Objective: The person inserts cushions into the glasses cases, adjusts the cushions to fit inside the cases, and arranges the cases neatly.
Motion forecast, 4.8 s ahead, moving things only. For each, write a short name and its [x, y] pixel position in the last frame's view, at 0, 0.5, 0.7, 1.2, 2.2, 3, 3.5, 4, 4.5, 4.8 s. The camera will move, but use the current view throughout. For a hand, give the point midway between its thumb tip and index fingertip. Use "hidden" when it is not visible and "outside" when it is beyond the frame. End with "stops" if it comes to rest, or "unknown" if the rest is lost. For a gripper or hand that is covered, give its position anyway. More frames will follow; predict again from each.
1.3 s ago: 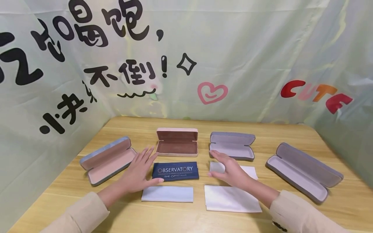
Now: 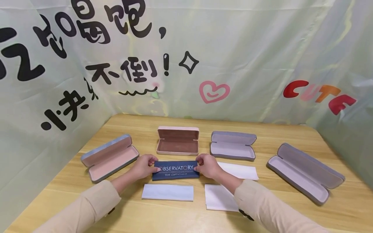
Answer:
navy OBSERVATORY cloth: [176, 170] [175, 170] [176, 170] [175, 170] [175, 167] [174, 162] [176, 154] [174, 148] [176, 144] [177, 144]
left hand: [161, 166] [160, 168] [160, 168] [161, 169] [162, 168] [161, 159] [162, 149] [160, 143] [162, 140] [163, 140]
right hand: [198, 166] [199, 168] [199, 169] [199, 171] [198, 163] [196, 161] [197, 155] [196, 150] [197, 144] [198, 144]

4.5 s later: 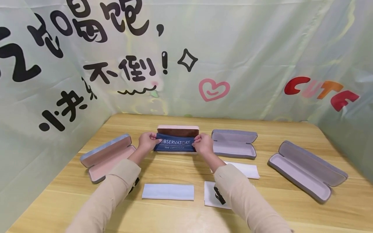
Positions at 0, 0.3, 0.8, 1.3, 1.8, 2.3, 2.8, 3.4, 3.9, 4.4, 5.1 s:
pink glasses case with brown lining: [178, 135] [178, 135] [178, 135] [178, 135] [178, 135] [178, 135] [176, 140] [178, 140] [177, 141] stops
left hand: [161, 139] [163, 140] [164, 141] [165, 141] [164, 144] [161, 140] [164, 145] stops
right hand: [197, 143] [198, 143] [199, 144] [199, 145] [198, 148] [204, 140] [201, 129] [200, 128] [200, 128] [198, 128] [196, 133]

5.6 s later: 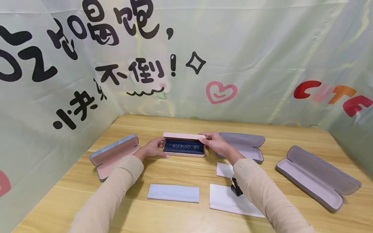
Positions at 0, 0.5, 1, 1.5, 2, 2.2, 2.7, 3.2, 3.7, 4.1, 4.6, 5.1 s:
left hand: [170, 148] [170, 149] [170, 152] [171, 152] [170, 153] [170, 152] [172, 150] [172, 149] [172, 149] [170, 148] [165, 144] [171, 159]
right hand: [202, 136] [203, 139] [203, 140] [203, 141] [202, 142] [202, 143] [202, 145] [202, 148] [200, 147] [205, 143] [206, 148] [200, 164]

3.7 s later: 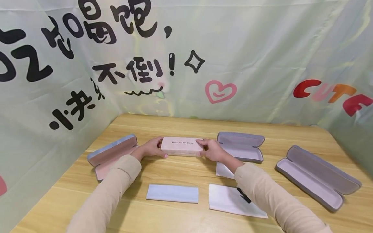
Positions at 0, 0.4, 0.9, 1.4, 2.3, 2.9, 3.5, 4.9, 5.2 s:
light blue cloth: [173, 194] [173, 194] [173, 194] [173, 194] [173, 194] [173, 193] [172, 193] [177, 180] [181, 176]
left hand: [171, 149] [168, 148] [164, 145] [170, 160] [168, 179] [162, 189] [160, 191] [163, 181] [166, 176]
right hand: [199, 147] [204, 143] [205, 148] [199, 164] [196, 185] [197, 192] [196, 193] [202, 180] [206, 176]

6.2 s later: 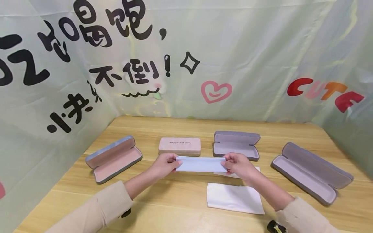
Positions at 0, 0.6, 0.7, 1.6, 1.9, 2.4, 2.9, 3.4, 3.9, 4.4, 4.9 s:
light blue cloth: [201, 164] [212, 161] [213, 161] [227, 154] [232, 152] [236, 149] [237, 148] [237, 149] stops
left hand: [184, 163] [196, 160] [196, 160] [210, 153] [215, 150] [221, 147] [222, 146] [221, 146] [220, 147] [219, 146] [222, 151]
right hand: [224, 165] [236, 162] [237, 161] [250, 156] [254, 153] [259, 150] [260, 149] [259, 150] [259, 151] [263, 147] [267, 134]

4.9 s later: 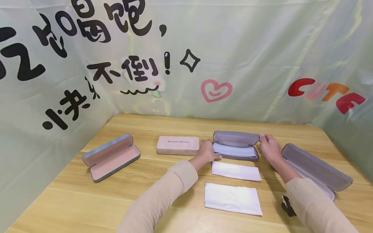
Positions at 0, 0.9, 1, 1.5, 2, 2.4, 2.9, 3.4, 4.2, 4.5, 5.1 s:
right hand: [267, 135] [259, 134] [259, 134] [260, 136] [259, 137] [257, 140] [256, 143] [257, 144] [256, 146] stops

